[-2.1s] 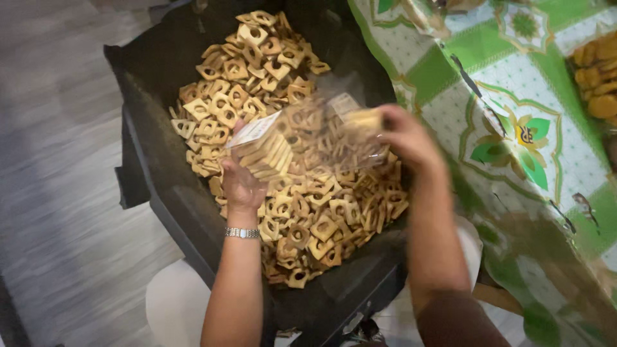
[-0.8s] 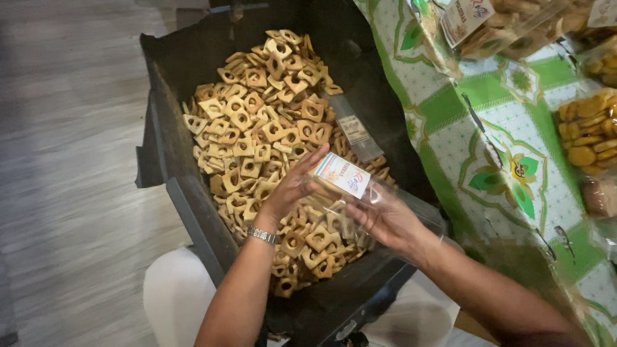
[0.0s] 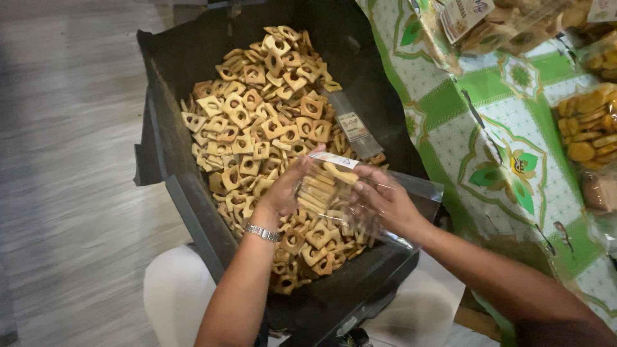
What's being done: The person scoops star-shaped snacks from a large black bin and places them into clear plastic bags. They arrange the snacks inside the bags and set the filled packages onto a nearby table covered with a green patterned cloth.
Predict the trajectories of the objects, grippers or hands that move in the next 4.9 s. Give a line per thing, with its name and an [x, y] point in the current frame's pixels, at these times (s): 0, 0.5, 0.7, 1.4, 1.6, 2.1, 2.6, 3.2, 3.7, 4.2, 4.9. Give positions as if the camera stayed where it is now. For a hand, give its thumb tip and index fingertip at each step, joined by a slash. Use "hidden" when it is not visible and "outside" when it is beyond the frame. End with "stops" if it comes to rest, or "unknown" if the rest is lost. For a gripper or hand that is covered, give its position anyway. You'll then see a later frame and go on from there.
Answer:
clear labelled plastic bag of biscuits: [355, 196] [340, 182] [340, 180] [338, 159] [285, 124] [286, 122] [286, 125] [289, 126] [315, 139] [343, 179] [355, 195]
small stack of square holed biscuits: hidden hidden hidden hidden hidden hidden hidden hidden [450, 103] [366, 185] [351, 189]
left hand: [302, 157]/[328, 149] [284, 159]/[313, 139] [289, 161]/[314, 139] [272, 152]/[290, 133] [225, 149]/[260, 127] [235, 150]/[261, 129] [241, 148]/[263, 128] [236, 147]/[268, 128] [250, 147]/[286, 136] [286, 148]/[314, 147] [304, 158]/[326, 158]
right hand: [359, 187]/[351, 175] [352, 196]/[337, 165] [355, 196]/[333, 163] [385, 142]/[388, 126] [408, 127]/[408, 118] [358, 188]/[358, 180] [342, 176]/[345, 176] [339, 180]/[340, 182] [460, 110]/[469, 79] [379, 187]/[373, 161] [366, 188]/[360, 177]

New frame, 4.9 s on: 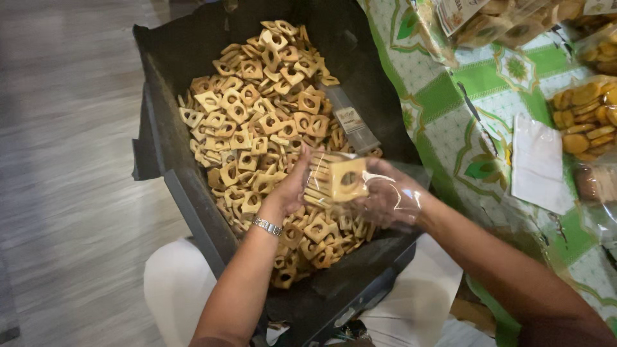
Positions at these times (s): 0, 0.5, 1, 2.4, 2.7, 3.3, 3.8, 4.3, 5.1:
clear labelled plastic bag of biscuits: [352, 185] [355, 191] [357, 192] [363, 195] [354, 178] [356, 190] [360, 196] stops
small stack of square holed biscuits: [348, 179] [349, 185] [350, 186] [333, 190] [325, 178] hidden hidden hidden hidden
left hand: [302, 148]/[323, 150] [313, 151]/[328, 154] [316, 150]/[334, 152] [333, 176]/[337, 153] [321, 168]/[324, 134] [326, 206]/[336, 147] [329, 223]/[337, 145] [318, 189]/[333, 144] [324, 209]/[335, 145]
right hand: [363, 178]/[357, 168] [362, 181]/[355, 170] [364, 187]/[364, 175] [357, 191]/[349, 180] [378, 166]/[365, 158] [357, 216]/[341, 175] [350, 230]/[331, 193] [345, 231]/[316, 183] [339, 225]/[322, 182]

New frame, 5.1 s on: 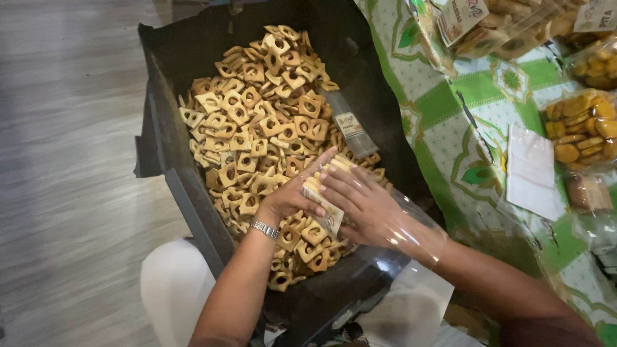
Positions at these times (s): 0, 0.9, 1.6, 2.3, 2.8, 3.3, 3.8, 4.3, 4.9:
clear labelled plastic bag of biscuits: [357, 204] [288, 142] [288, 137] [290, 138] [294, 136] stops
left hand: [323, 213]/[333, 149] [229, 165]/[251, 136] [230, 164]/[251, 130] [230, 163]/[252, 137] [233, 162]/[257, 135] [234, 161]/[256, 134] [237, 161]/[258, 132] stops
right hand: [337, 229]/[321, 186] [331, 173]/[334, 171] [317, 171]/[317, 177] [318, 182]/[319, 185] [285, 180]/[285, 183] [310, 221]/[315, 224] [316, 179]/[315, 173] [313, 216]/[318, 218] [321, 225]/[329, 225]

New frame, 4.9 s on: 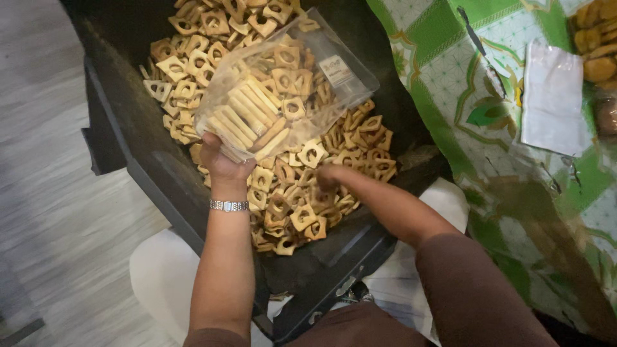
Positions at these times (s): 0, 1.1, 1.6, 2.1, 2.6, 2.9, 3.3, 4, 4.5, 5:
clear labelled plastic bag of biscuits: [272, 96] [266, 99] [279, 106] [338, 127] [371, 150] [376, 158] [376, 159] [379, 163] [383, 160] [366, 162]
small stack of square holed biscuits: hidden hidden [399, 80] [409, 124] [374, 147] [369, 156] [368, 159] [362, 157] [356, 149] [350, 159]
left hand: [207, 137]/[228, 99] [200, 139]/[223, 104] [234, 136]/[242, 104] [312, 180]/[267, 74] [342, 187]/[316, 92] [347, 188]/[327, 94] [347, 181]/[335, 97] [349, 189]/[347, 114] [334, 167]/[339, 107] [326, 135]/[340, 111]
right hand: [323, 190]/[331, 189] [303, 182]/[306, 183] [417, 93]/[411, 60] [437, 128]/[430, 99] [408, 157]/[378, 125] [394, 158]/[380, 136] [396, 166]/[385, 144] [385, 176]/[381, 152] [382, 166]/[373, 156] [371, 180]/[373, 160]

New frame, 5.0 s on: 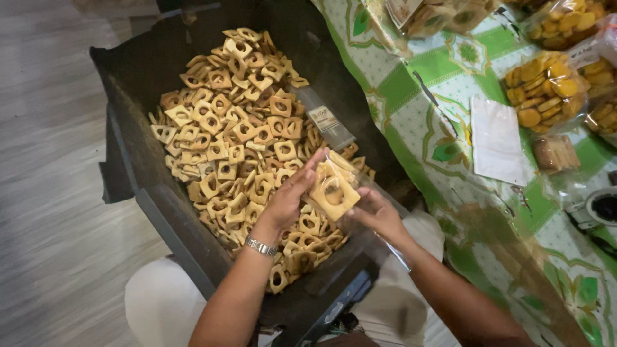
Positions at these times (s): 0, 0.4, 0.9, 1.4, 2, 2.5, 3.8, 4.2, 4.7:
clear labelled plastic bag of biscuits: [347, 196] [347, 197] [350, 200] [349, 199] [317, 163] [316, 188] [238, 142] [227, 133] [228, 134]
handful of square holed biscuits: hidden hidden hidden hidden hidden hidden [303, 165] [310, 184] [304, 176]
left hand: [312, 172]/[324, 153] [321, 179]/[328, 157] [333, 217]/[336, 163] [330, 193]/[336, 162] [269, 155]/[299, 145] [270, 165]/[307, 152] [205, 169]/[246, 143] [197, 166]/[234, 139] [199, 167]/[233, 139]
right hand: [353, 212]/[354, 195] [353, 199]/[345, 195] [348, 213]/[351, 211] [348, 208]/[352, 209] [470, 133]/[439, 120] [371, 130]/[322, 129] [308, 178]/[305, 170] [304, 186]/[302, 180] [301, 178]/[299, 172]

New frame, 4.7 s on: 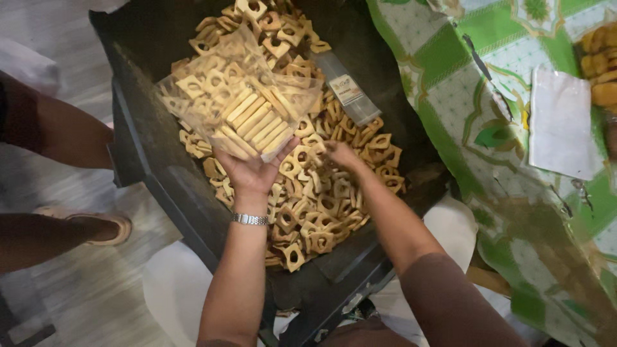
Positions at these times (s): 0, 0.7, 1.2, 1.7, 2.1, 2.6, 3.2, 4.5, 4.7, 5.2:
clear labelled plastic bag of biscuits: [244, 104] [227, 98] [219, 94] [217, 93] [217, 85] [221, 88] [224, 91] [246, 91] [244, 90] [258, 100]
handful of square holed biscuits: [326, 150] [310, 125] [303, 120] [313, 121] [318, 137] [324, 159] [312, 143] [320, 183] [327, 181] [311, 172]
left hand: [212, 141]/[250, 110] [207, 140]/[242, 108] [199, 142]/[231, 106] [198, 140]/[229, 105] [198, 134]/[229, 99] [196, 137]/[226, 99] [202, 139]/[231, 103] [209, 131]/[239, 103] [208, 133]/[239, 104] [218, 136]/[256, 107]
right hand: [322, 152]/[321, 145] [303, 131]/[317, 118] [296, 127]/[314, 101] [309, 130]/[310, 121] [278, 117]/[285, 96] [320, 172]/[308, 159] [310, 151]/[307, 132] [322, 193]/[311, 181] [333, 200]/[316, 184] [315, 181]/[303, 160]

